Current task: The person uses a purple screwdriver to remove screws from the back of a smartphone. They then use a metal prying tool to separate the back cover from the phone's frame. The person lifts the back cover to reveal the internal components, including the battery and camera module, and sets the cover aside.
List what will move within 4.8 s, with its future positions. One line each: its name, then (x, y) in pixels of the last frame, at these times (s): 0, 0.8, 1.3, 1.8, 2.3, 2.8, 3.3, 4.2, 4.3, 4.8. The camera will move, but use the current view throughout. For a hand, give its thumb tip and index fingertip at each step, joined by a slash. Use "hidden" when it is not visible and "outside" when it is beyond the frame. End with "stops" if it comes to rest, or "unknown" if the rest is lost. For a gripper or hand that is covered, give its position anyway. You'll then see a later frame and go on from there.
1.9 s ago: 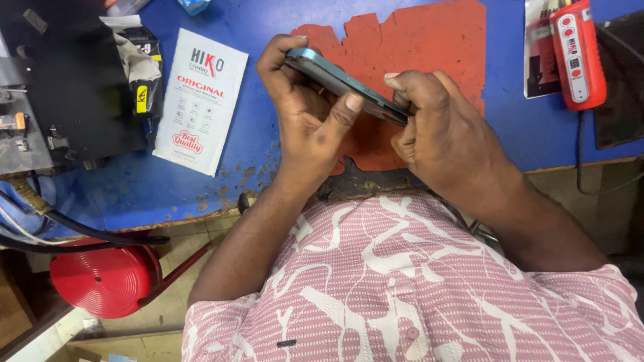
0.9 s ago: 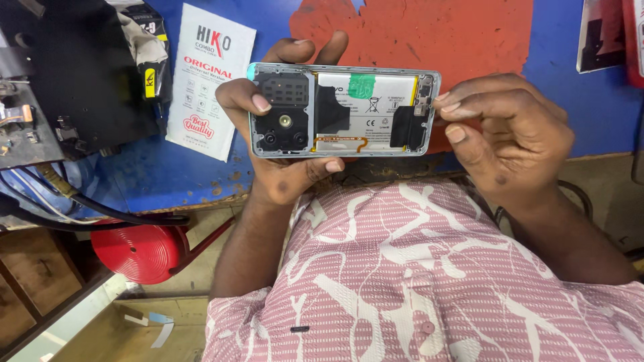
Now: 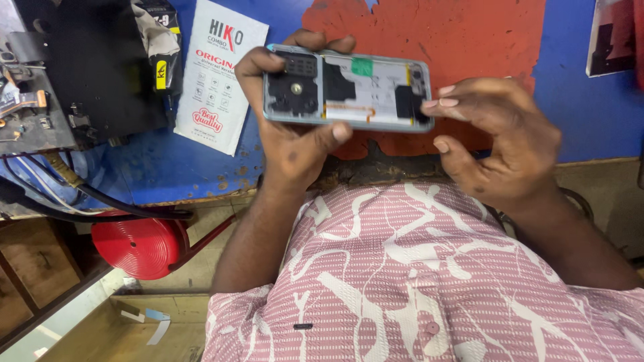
light blue smartphone with exposed battery: (347, 90) (353, 69) (350, 72) (348, 67) (341, 67) (340, 71) (342, 72) (348, 135) (349, 135) (350, 123)
left hand: (347, 129)/(283, 72) (357, 68)/(290, 32) (354, 68)/(291, 34) (363, 73)/(295, 36) (371, 76)/(299, 40) (373, 84)/(301, 44) (376, 85)/(302, 46) (364, 179)/(308, 124) (365, 181)/(310, 129) (360, 168)/(305, 105)
right hand: (433, 132)/(448, 104) (427, 90)/(451, 76) (430, 91)/(444, 65) (429, 86)/(412, 59) (411, 86)/(400, 50) (412, 77)/(393, 48) (406, 83)/(402, 60) (407, 151)/(413, 129) (416, 151)/(407, 131) (416, 137)/(417, 112)

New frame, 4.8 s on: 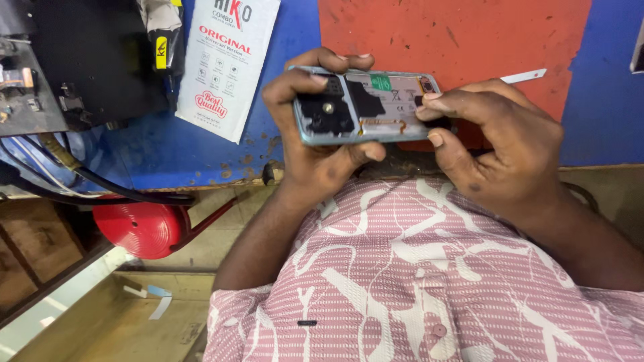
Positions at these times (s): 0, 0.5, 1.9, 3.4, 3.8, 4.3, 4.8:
light blue smartphone with exposed battery: (367, 107) (400, 68) (412, 77) (415, 89) (430, 80) (448, 78) (433, 68)
left hand: (375, 154)/(321, 85) (404, 80)/(349, 23) (444, 91)/(382, 50) (417, 96)/(439, 74) (470, 101)/(514, 72) (485, 104)/(535, 72) (460, 88)/(506, 37)
right hand: (435, 124)/(440, 97) (436, 70)/(452, 37) (419, 82)/(460, 40) (458, 102)/(470, 93) (503, 102)/(516, 107) (511, 98)/(534, 101) (518, 78)/(562, 88)

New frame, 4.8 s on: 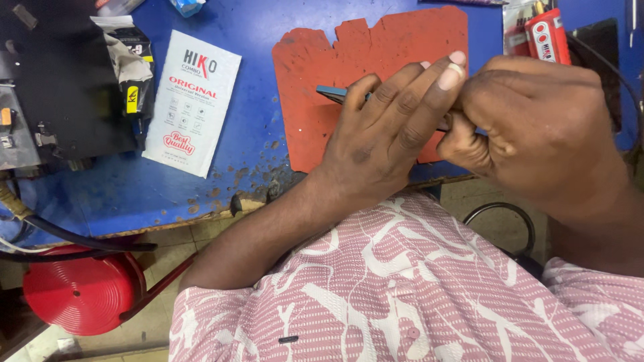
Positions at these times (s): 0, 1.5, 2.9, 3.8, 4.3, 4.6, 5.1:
light blue smartphone with exposed battery: (387, 107) (349, 105) (365, 109) (388, 105) (361, 159) (378, 140) (379, 142)
left hand: (409, 122)/(435, 83) (345, 87)/(304, 72) (380, 124)/(352, 88) (405, 119)/(386, 75) (366, 168)/(342, 131) (364, 172)/(372, 152) (363, 177)/(399, 115)
right hand: (448, 111)/(477, 116) (407, 131)/(411, 129) (383, 110)/(386, 94) (421, 108)/(426, 107) (400, 187)/(404, 182) (427, 152)/(421, 149) (413, 155)/(417, 133)

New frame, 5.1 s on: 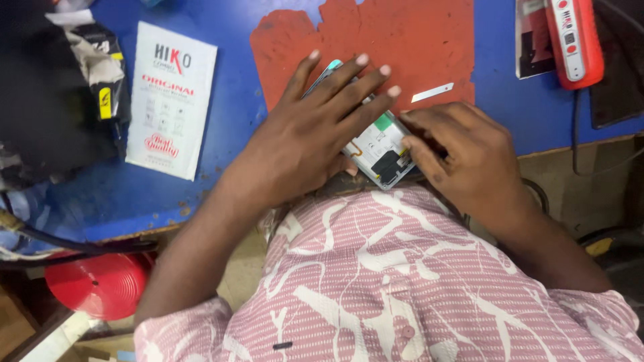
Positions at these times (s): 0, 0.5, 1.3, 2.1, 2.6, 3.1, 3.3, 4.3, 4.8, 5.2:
left hand: (352, 166)/(388, 98) (377, 165)/(362, 87) (380, 171)/(368, 114) (383, 169)/(373, 109) (382, 169)/(372, 109) (355, 165)/(349, 90) (343, 166)/(337, 83) (327, 113)/(318, 79) (315, 111)/(317, 85) (311, 105)/(314, 90)
right hand: (405, 140)/(409, 116) (393, 121)/(400, 81) (396, 108)/(396, 88) (390, 103)/(400, 88) (387, 98)/(401, 89) (391, 98)/(401, 86) (390, 107)/(397, 85) (384, 112)/(398, 93) stops

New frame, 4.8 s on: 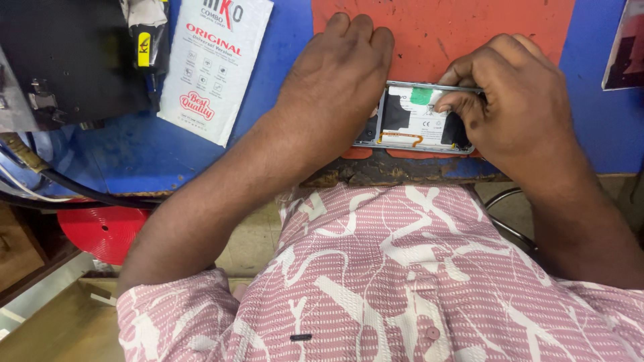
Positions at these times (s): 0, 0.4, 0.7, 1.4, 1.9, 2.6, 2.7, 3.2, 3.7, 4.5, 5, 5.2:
left hand: (359, 89)/(368, 60) (356, 83)/(363, 66) (357, 85)/(365, 66) (345, 82)/(359, 50) (348, 92)/(362, 59) (349, 90)/(360, 72) (349, 90)/(359, 71) (361, 84)/(359, 70) (358, 87)/(358, 69) (359, 86)/(361, 64) (356, 90)/(362, 61) (352, 94)/(361, 62)
right hand: (436, 98)/(457, 88) (435, 98)/(458, 87) (434, 99)/(457, 87) (442, 94)/(462, 86) (436, 95)/(461, 87) (442, 96)/(463, 84) (440, 96)/(463, 84) (450, 90)/(453, 73) (455, 89)/(465, 75) (426, 149)/(441, 126) (435, 149)/(438, 144) (434, 150)/(437, 143)

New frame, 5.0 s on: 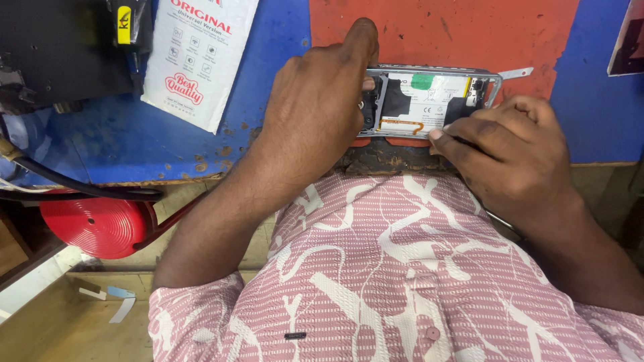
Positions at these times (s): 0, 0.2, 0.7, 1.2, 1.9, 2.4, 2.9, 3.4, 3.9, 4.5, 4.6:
light blue smartphone with exposed battery: (409, 102) (406, 103) (408, 105) (404, 103) (399, 94) stops
left hand: (354, 83)/(361, 51) (350, 87)/(360, 53) (356, 112)/(374, 66) (347, 150)/(349, 138) (337, 138)/(345, 118) (376, 140)/(401, 105) (394, 133)/(396, 112) (390, 134)/(387, 122) (391, 135)/(387, 122) (395, 137)/(390, 119) (393, 138)/(393, 114)
right hand: (437, 146)/(440, 141) (436, 147)/(440, 140) (435, 154)/(438, 141) (457, 158)/(442, 139) (444, 145)/(439, 117) (466, 137)/(452, 118) (462, 131)/(438, 117) (457, 131)/(440, 119) (446, 134)/(442, 125) (448, 146)/(447, 120) (459, 144)/(446, 118)

